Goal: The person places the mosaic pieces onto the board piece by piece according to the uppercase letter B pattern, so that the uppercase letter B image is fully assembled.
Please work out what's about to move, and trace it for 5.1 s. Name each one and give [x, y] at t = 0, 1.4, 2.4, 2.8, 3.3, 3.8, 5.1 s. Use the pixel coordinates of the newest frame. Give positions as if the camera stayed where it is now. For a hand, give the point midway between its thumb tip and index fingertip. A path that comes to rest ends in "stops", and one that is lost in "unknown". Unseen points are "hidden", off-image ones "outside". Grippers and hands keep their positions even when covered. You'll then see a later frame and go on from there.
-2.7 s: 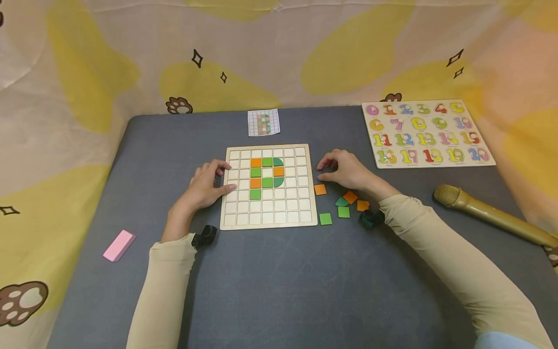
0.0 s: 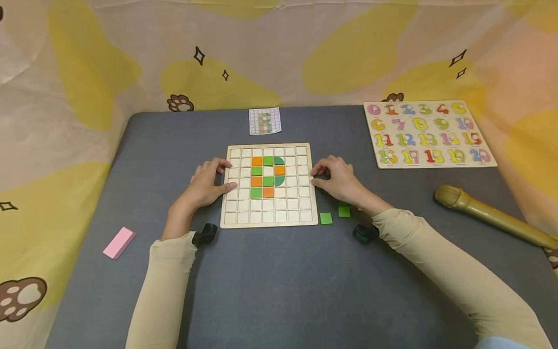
teal quarter-circle tile: hidden [301, 183] [279, 193] stops
orange square tile: [351, 197] [351, 197] [351, 197] [351, 197] [351, 197] [351, 197] [294, 185]
right hand: [309, 180] [298, 181] [277, 195] [278, 192] [305, 190] [348, 196] [290, 186]

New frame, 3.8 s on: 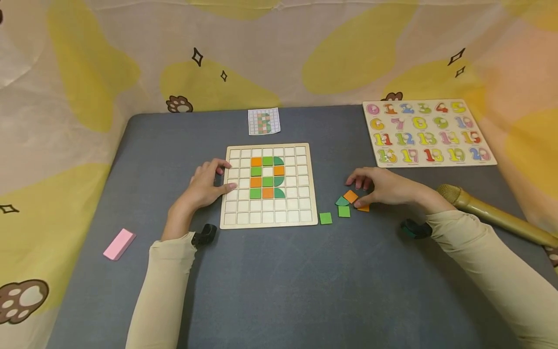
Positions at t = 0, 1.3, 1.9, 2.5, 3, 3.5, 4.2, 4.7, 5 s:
orange square tile: [350, 197] [293, 185] [255, 202] stops
green square tile: [344, 211] [344, 211] [344, 211] [344, 211] [344, 211] [342, 210] [320, 190] [282, 202] [279, 204]
right hand: [347, 196] [289, 186] [252, 202] [269, 201] [325, 197] [336, 211] [312, 192] [279, 201] [275, 201]

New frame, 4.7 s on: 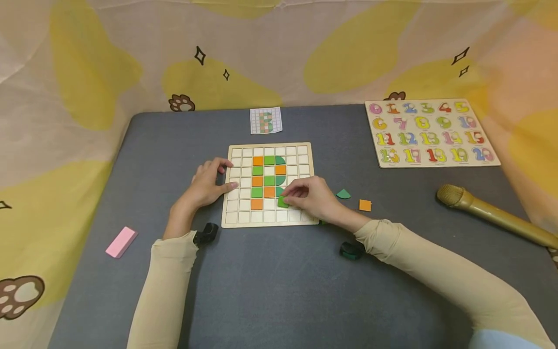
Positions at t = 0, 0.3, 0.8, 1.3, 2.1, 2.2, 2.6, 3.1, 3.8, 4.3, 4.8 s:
teal quarter-circle tile: [344, 194] [344, 194] [344, 194] [342, 194] [340, 195] [335, 193] [307, 203] [287, 205] [281, 214] stops
right hand: [280, 200] [277, 200] [278, 201] [312, 192] [338, 195] [332, 193] [303, 202] [280, 206] [277, 214] [292, 200] [353, 202]

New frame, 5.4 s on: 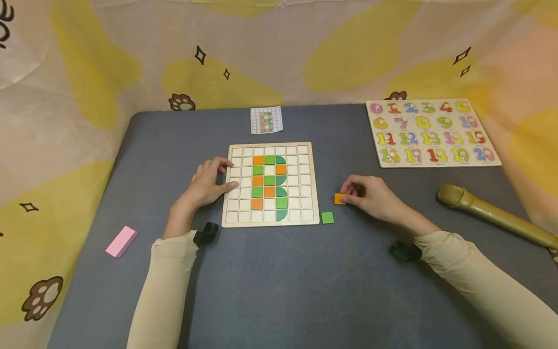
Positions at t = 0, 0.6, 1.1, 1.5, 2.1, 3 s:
orange square tile: [340, 199] [279, 208] [269, 216] stops
green square tile: [328, 217] [328, 217] [328, 217] [328, 217] [325, 219] [267, 209]
right hand: [338, 198] [276, 208] [274, 212] [321, 201] [326, 221] [264, 208]

